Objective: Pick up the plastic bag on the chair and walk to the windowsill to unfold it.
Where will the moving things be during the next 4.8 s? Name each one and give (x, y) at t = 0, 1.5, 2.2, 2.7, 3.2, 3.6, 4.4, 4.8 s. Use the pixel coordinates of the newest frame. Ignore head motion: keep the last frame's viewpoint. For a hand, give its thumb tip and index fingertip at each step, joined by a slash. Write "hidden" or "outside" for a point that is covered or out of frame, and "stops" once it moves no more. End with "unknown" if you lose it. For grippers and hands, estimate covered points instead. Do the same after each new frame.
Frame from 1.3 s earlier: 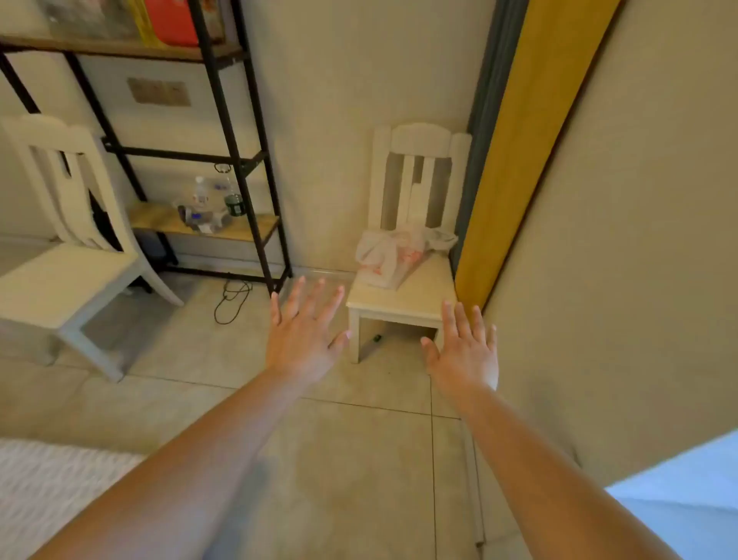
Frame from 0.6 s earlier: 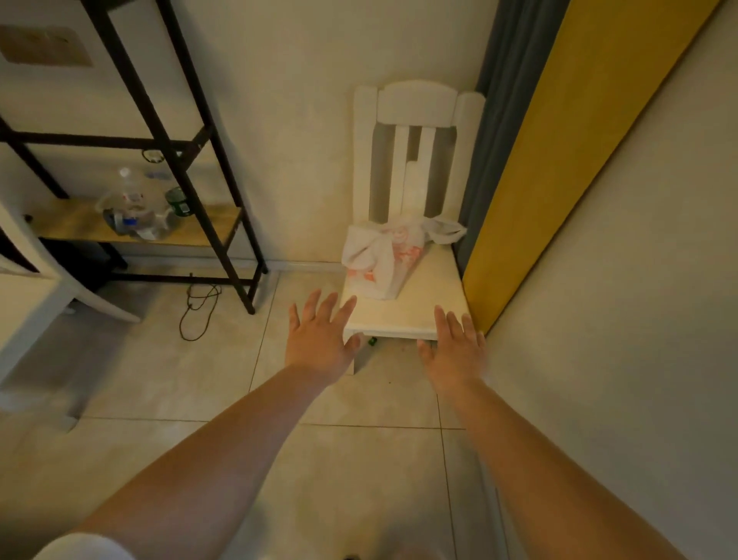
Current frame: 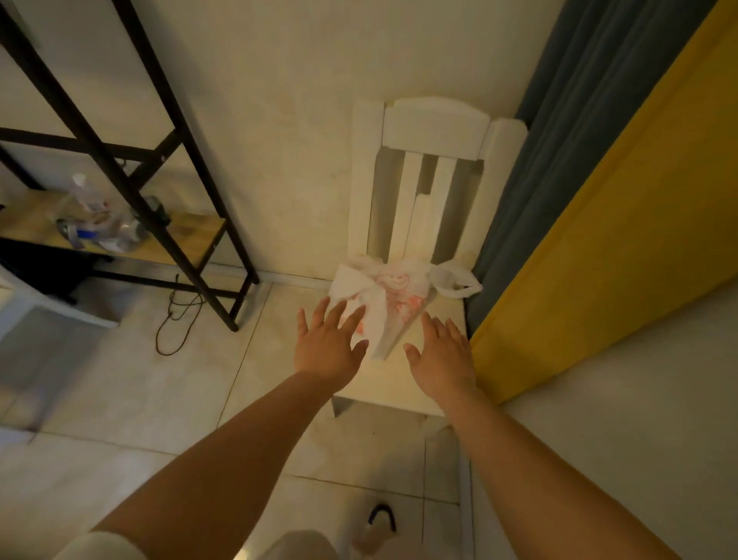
white plastic bag with red print: (390, 298) (393, 295) (396, 255) (395, 304) (424, 417) outside outside hidden
left hand: (370, 333)/(362, 298) (382, 290)/(390, 264) (384, 221)/(376, 220) (403, 280)/(395, 275) (448, 353)/(456, 346) outside/(464, 500) outside unknown
right hand: (407, 337)/(426, 306) (409, 280)/(405, 278) (438, 222)/(440, 210) (428, 243)/(424, 250) (497, 421)/(513, 403) outside unknown

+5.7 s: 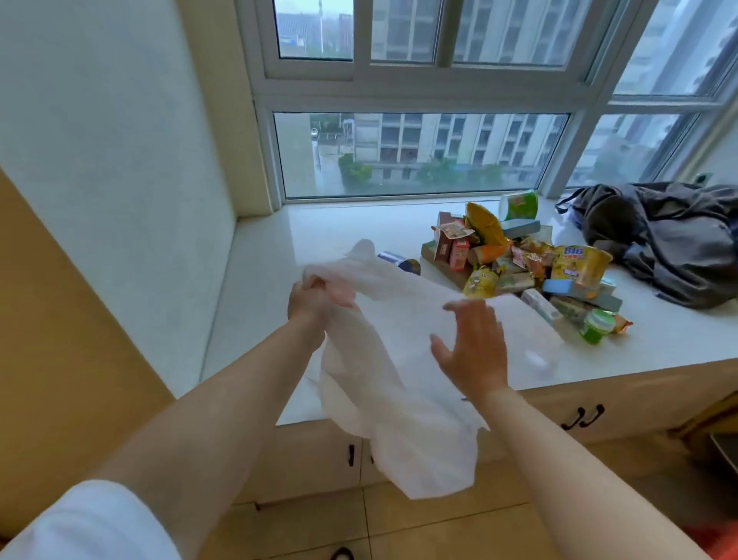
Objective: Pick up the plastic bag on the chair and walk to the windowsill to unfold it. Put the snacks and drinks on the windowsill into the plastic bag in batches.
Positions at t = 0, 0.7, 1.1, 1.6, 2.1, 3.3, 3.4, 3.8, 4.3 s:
white plastic bag with red print: (398, 369) (400, 301) (407, 308) (410, 321) (424, 306) stops
blue noodle cup: (399, 263) (399, 263) (399, 263) (399, 263) (400, 269) (404, 306) (396, 299) (384, 297) (380, 285)
long yellow YAO snack bag: (480, 284) (480, 284) (480, 284) (480, 284) (483, 292) (461, 321) (463, 322) (459, 293) (436, 331)
left hand: (328, 278)/(328, 281) (360, 256)/(363, 241) (392, 312)/(393, 287) (399, 309)/(393, 307) (416, 268)/(396, 244) (417, 315)/(405, 290) (414, 307)/(395, 286) (399, 298)/(377, 279) (391, 293)/(379, 268)
right hand: (433, 338)/(446, 307) (434, 271)/(443, 276) (428, 310)/(425, 287) (449, 315)/(440, 311) (472, 284)/(502, 283) (461, 321)/(471, 317) (464, 322)/(475, 318) (449, 292)/(460, 290) (447, 322)/(441, 316)

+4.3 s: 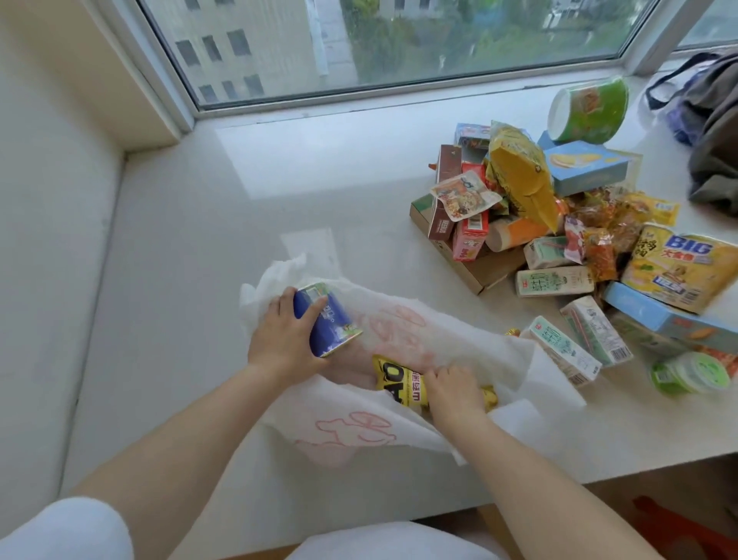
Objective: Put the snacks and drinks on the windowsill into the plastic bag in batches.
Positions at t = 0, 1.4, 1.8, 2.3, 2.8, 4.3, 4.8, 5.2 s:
blue noodle cup: (325, 320) (327, 347) stops
long yellow YAO snack bag: (417, 387) (449, 427) stops
white and green milk carton: (560, 350) (553, 344) (540, 342) (607, 290) (589, 262) (621, 253) (663, 227) (560, 257)
small orange snack packet: (513, 353) (513, 353) (524, 356) (559, 249) (585, 221) (613, 226) (634, 198) (522, 242)
yellow BIG noodle bowl: (680, 268) (680, 268) (680, 268) (680, 268) (686, 272) (727, 293) (719, 281) (719, 281)
left hand: (339, 349)/(321, 293) (481, 339)/(472, 311) (521, 353)/(507, 334) (570, 248)/(554, 254) (590, 224)/(588, 233) (607, 242)/(595, 238) (638, 213)/(620, 211) (528, 261)/(517, 258)
right hand: (435, 385)/(428, 363) (569, 359)/(580, 344) (549, 355)/(569, 329) (603, 285)/(624, 288) (587, 252)/(599, 258) (629, 235)/(627, 244) (665, 211)/(676, 212) (559, 247)/(574, 223)

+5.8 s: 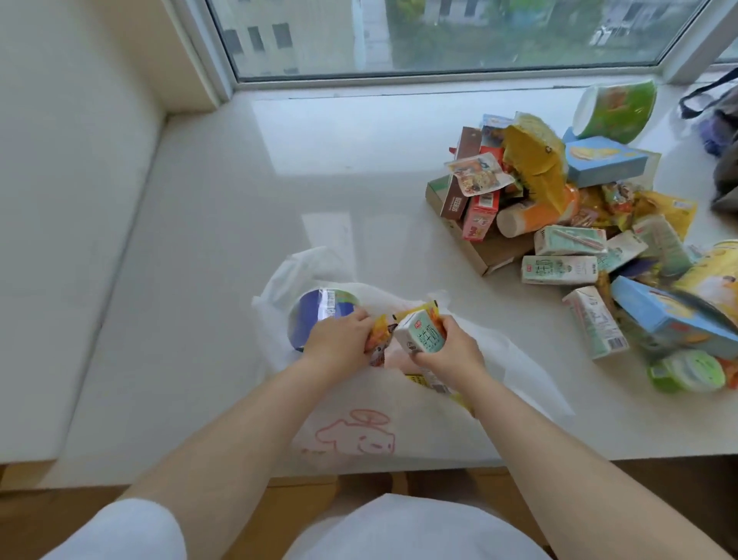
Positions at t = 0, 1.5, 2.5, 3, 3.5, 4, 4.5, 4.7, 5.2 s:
white plastic bag with red print: (375, 381) (393, 331) (415, 330) (410, 339) (430, 335) stops
small orange snack packet: (382, 331) (434, 263) stops
large yellow popcorn bag: (536, 159) (536, 159) (536, 159) (536, 159) (536, 159) (562, 141) (565, 144) (571, 136) (552, 182)
small white printed snack sachet: (480, 174) (480, 174) (480, 174) (480, 174) (494, 170) (477, 163) (445, 159) (430, 158) (394, 209)
brown biscuit box: (460, 173) (460, 173) (460, 173) (460, 173) (460, 173) (460, 173) (457, 167) (447, 153) (444, 192)
left hand: (370, 337)/(372, 324) (327, 225)/(339, 221) (381, 409)/(391, 399) (426, 263)/(424, 253) (502, 179)/(486, 152) (490, 167)/(464, 155) (461, 177)/(437, 168) (455, 165)/(428, 164) (437, 217)/(413, 196)
right hand: (412, 354)/(426, 319) (479, 249)/(472, 251) (504, 322)/(481, 289) (496, 307)/(486, 292) (537, 186)/(573, 145) (572, 169)/(585, 162) (583, 178)/(582, 173) (587, 173)/(584, 161) (571, 210)/(582, 186)

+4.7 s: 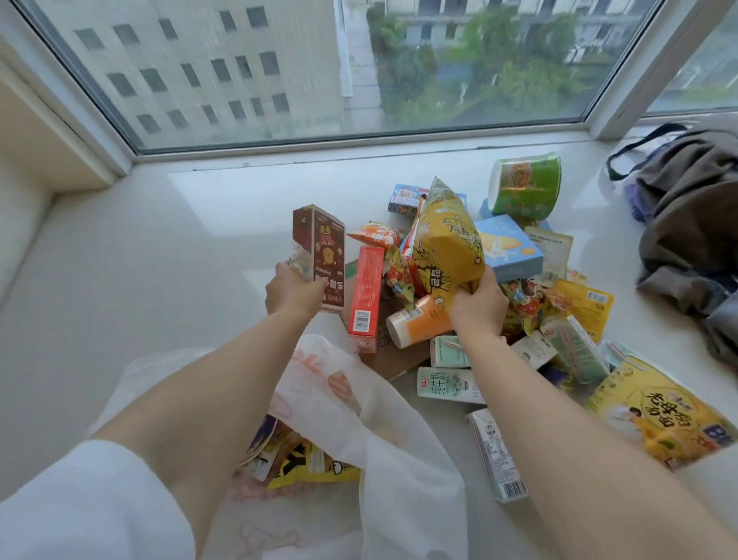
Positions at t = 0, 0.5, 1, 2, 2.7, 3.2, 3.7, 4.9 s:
white plastic bag with red print: (334, 450) (334, 450) (334, 450) (334, 450) (296, 436) (298, 431) (313, 449) (313, 449)
large yellow popcorn bag: (446, 244) (386, 335) (355, 445) (365, 436) (204, 486) (147, 428) (79, 440) (117, 427)
small white printed snack sachet: (300, 263) (197, 375) (151, 466) (209, 511) hidden hidden hidden hidden
brown biscuit box: (321, 256) (270, 336) (231, 437) (218, 512) (230, 478) stops
pink and red biscuit box: (367, 296) (367, 296) (367, 296) (367, 296) (367, 296) (367, 296) (367, 296) (302, 286)
orange milk tea cup: (420, 322) (420, 322) (420, 322) (420, 322) (420, 322) (420, 322) (420, 322) (427, 301)
left hand: (322, 276)/(295, 272) (239, 390)/(217, 359) (157, 503)/(160, 449) (166, 526)/(229, 488) (84, 460)/(94, 405) (29, 447)/(47, 415) (10, 435)/(30, 420) (343, 295)/(305, 278)
right hand: (463, 289)/(464, 272) (411, 371)/(413, 349) (399, 484)/(396, 458) (400, 453)/(390, 438) (231, 465)/(213, 465) (184, 441)/(180, 443) (76, 429)/(113, 457) (427, 289)/(472, 291)

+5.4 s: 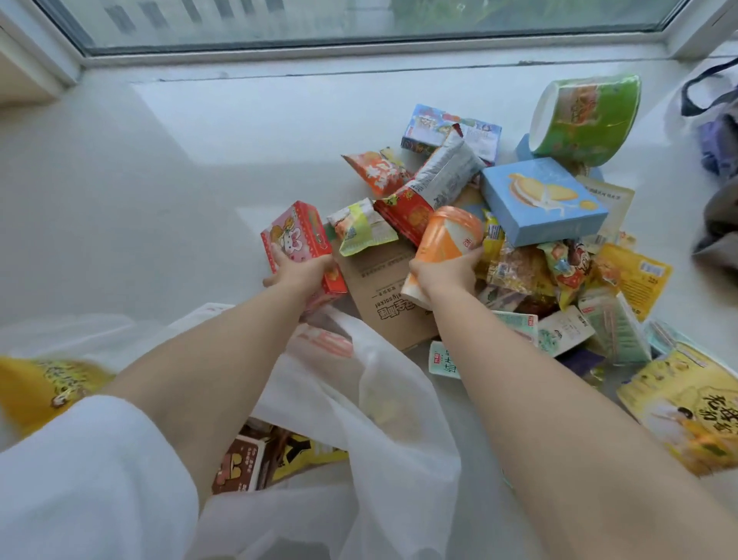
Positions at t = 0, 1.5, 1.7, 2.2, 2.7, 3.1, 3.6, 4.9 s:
white plastic bag with red print: (323, 433) (323, 433) (323, 433) (262, 408) (279, 423) (258, 420) (262, 447) (321, 443)
pink and red biscuit box: (302, 248) (295, 381) (289, 372) (254, 412) stops
orange milk tea cup: (443, 254) (382, 319) (390, 329) (309, 366) (331, 501) (341, 512) stops
white and green milk carton with straw: (514, 327) (514, 327) (514, 327) (514, 327) (514, 327) (514, 327) (514, 327) (480, 311)
left hand: (340, 259)/(267, 241) (294, 421)/(280, 344) (311, 398)/(299, 343) (273, 557)/(294, 503) outside (303, 553)/(301, 530) (412, 402)/(420, 397) (477, 325)/(453, 313)
right hand: (413, 259)/(486, 248) (361, 372)/(416, 337) (370, 380)/(423, 343) (307, 422)/(338, 370) (364, 502)/(337, 456) (396, 480)/(387, 457) (477, 417)/(464, 409) (488, 369)/(497, 334)

